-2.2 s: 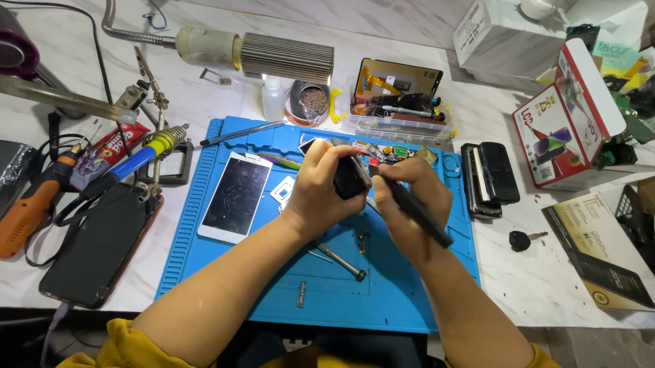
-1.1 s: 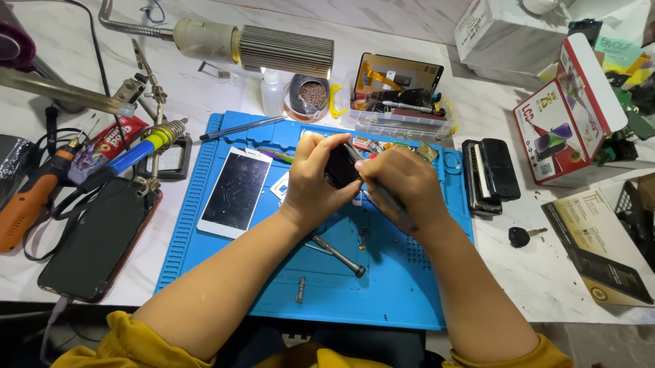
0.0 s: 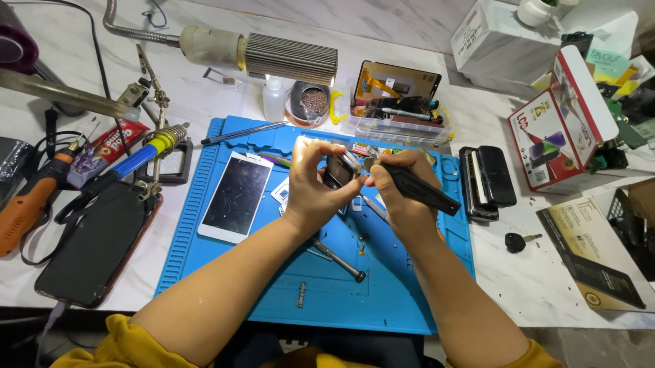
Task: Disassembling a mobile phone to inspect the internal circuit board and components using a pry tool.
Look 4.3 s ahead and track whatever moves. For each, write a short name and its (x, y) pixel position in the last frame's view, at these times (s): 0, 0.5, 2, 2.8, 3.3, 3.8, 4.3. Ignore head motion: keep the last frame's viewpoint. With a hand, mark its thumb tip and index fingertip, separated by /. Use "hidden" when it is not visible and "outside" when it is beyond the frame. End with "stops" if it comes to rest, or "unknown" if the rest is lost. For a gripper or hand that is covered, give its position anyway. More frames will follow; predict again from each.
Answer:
small keypad phone with green circuit board: (341, 171) (341, 172) (340, 183) (339, 173) (336, 166) (327, 163) (333, 169)
black-handled pry knife: (418, 188) (409, 195) (398, 191) (380, 174) (385, 168) (383, 181) (373, 194)
left hand: (365, 178)/(343, 152) (366, 179)/(340, 152) (326, 151)/(333, 149) (321, 131)/(326, 140) (319, 127)/(322, 137) (307, 129)/(310, 137) (308, 143)/(316, 155)
right hand: (375, 163)/(380, 159) (371, 168)/(375, 162) (361, 171)/(367, 165) (354, 148)/(359, 148) (353, 152)/(357, 146) (346, 165)/(351, 160) (340, 164)/(344, 164)

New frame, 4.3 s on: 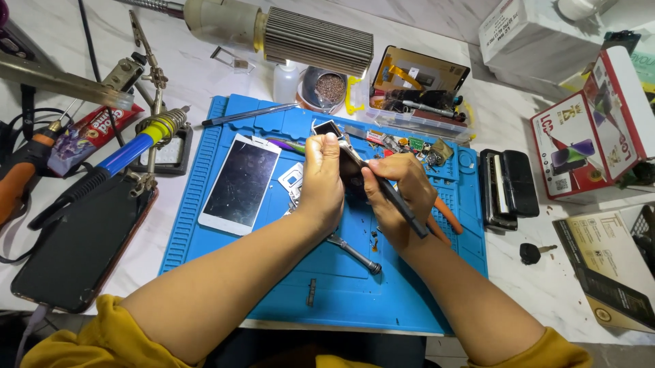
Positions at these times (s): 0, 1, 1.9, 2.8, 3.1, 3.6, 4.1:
black-handled pry knife: (399, 203) (433, 180) (418, 194) (389, 212) (375, 215) (422, 184) (432, 177)
left hand: (326, 138)/(333, 151) (336, 134)/(343, 148) (324, 129)/(335, 143) (329, 138)/(339, 152) (333, 138)/(339, 153) (339, 140)/(346, 152) (381, 184)/(356, 146)
right hand: (364, 167)/(369, 167) (387, 161)/(393, 150) (386, 167)/(389, 161) (359, 179)/(362, 179) (358, 177)/(359, 182) (382, 164)/(384, 161) (386, 167)/(388, 158)

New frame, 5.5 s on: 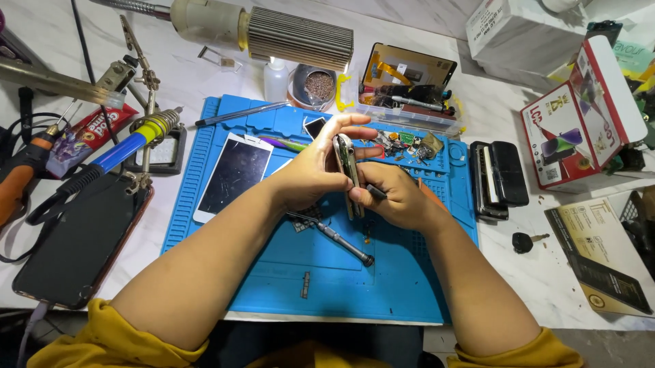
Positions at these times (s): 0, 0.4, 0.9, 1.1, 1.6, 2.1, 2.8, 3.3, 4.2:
small keypad phone with green circuit board: (347, 172) (347, 172) (360, 157) (372, 151) (373, 141) (371, 143) (361, 143) (368, 155) (366, 154)
black-handled pry knife: (376, 191) (372, 191) (398, 165) (421, 151) (417, 141) (417, 145) (397, 151) (411, 148) (408, 154)
gray phone front cover: hidden (338, 184) (337, 178) (341, 177) (345, 174) (338, 169) (324, 167) (343, 163) (341, 163)
left hand: (350, 185)/(364, 117) (339, 182)/(359, 127) (325, 174)/(350, 100) (325, 172)/(353, 102) (324, 167)/(348, 113) (329, 161)/(347, 102) (343, 150)/(356, 113) (357, 166)/(368, 147) (368, 174)/(363, 148)
right hand: (347, 186)/(364, 201) (347, 188)/(364, 199) (365, 164)/(379, 180) (378, 152)/(382, 172) (393, 140)/(392, 159) (391, 141)/(391, 154) (363, 154)/(362, 164) (396, 138)/(394, 152) (387, 147)/(388, 162)

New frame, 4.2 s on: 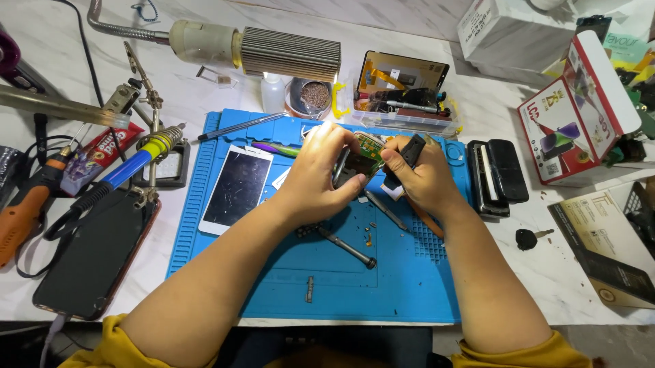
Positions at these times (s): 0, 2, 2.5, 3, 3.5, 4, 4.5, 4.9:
small keypad phone with green circuit board: (364, 158) (348, 173) stops
black-handled pry knife: (407, 156) (381, 172) stops
gray phone front cover: (340, 169) (331, 198) stops

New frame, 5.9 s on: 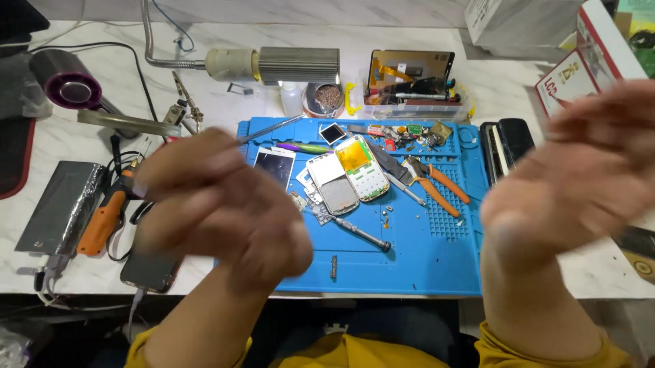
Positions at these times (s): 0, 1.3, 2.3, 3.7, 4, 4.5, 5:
small keypad phone with green circuit board: (361, 170) (379, 129) (354, 139) (344, 138) (367, 139) (463, 152) (405, 161)
black-handled pry knife: (390, 164) (390, 164) (390, 164) (377, 159) (397, 160) (555, 162) (472, 139)
left hand: (240, 245)/(171, 254) (344, 146)/(353, 130) (355, 132)/(356, 121) (347, 127)/(345, 122) (353, 144)/(370, 121) (455, 154)/(461, 146) (392, 173)/(391, 166)
right hand: (530, 112)/(555, 94) (391, 125)/(385, 115) (370, 147)/(372, 139) (395, 171)/(401, 164) (407, 177)/(413, 167) (536, 164)/(539, 157) (446, 138)/(459, 127)

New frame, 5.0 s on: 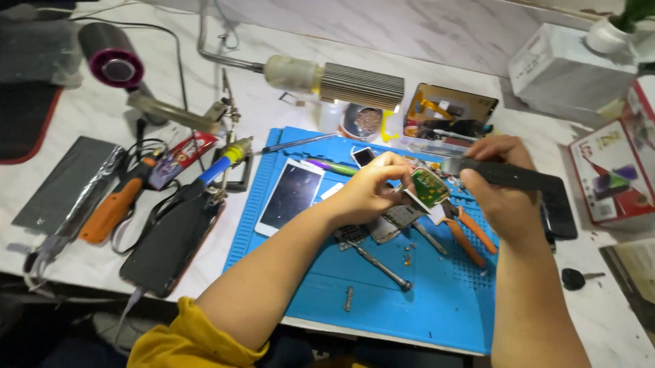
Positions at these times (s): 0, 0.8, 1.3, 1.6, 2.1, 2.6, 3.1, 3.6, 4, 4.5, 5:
small keypad phone with green circuit board: (425, 190) (381, 199) (390, 199) (391, 200) (380, 205) (375, 200) (371, 199) (375, 202) (373, 199) (376, 189) (380, 194)
black-handled pry knife: (501, 174) (430, 198) (394, 218) (413, 212) (402, 206) (379, 202) (374, 196) (405, 196) (413, 202) stops
left hand: (409, 202)/(410, 194) (362, 213)/(368, 209) (359, 209)/(378, 207) (363, 204)/(381, 209) (358, 205)/(373, 212) (357, 209)/(368, 207) (352, 207)/(358, 204) (353, 209)/(359, 210) (353, 207)/(360, 207) (356, 193)/(361, 196) (361, 198)/(363, 200)
right hand: (469, 171)/(485, 160) (404, 206)/(399, 198) (407, 214)/(410, 204) (422, 203)/(426, 191) (414, 195)/(420, 182) (409, 185)/(420, 176) (392, 193)/(406, 171) (396, 194)/(405, 179) (393, 196)/(401, 182) (401, 189)/(412, 176) (402, 190)/(407, 183)

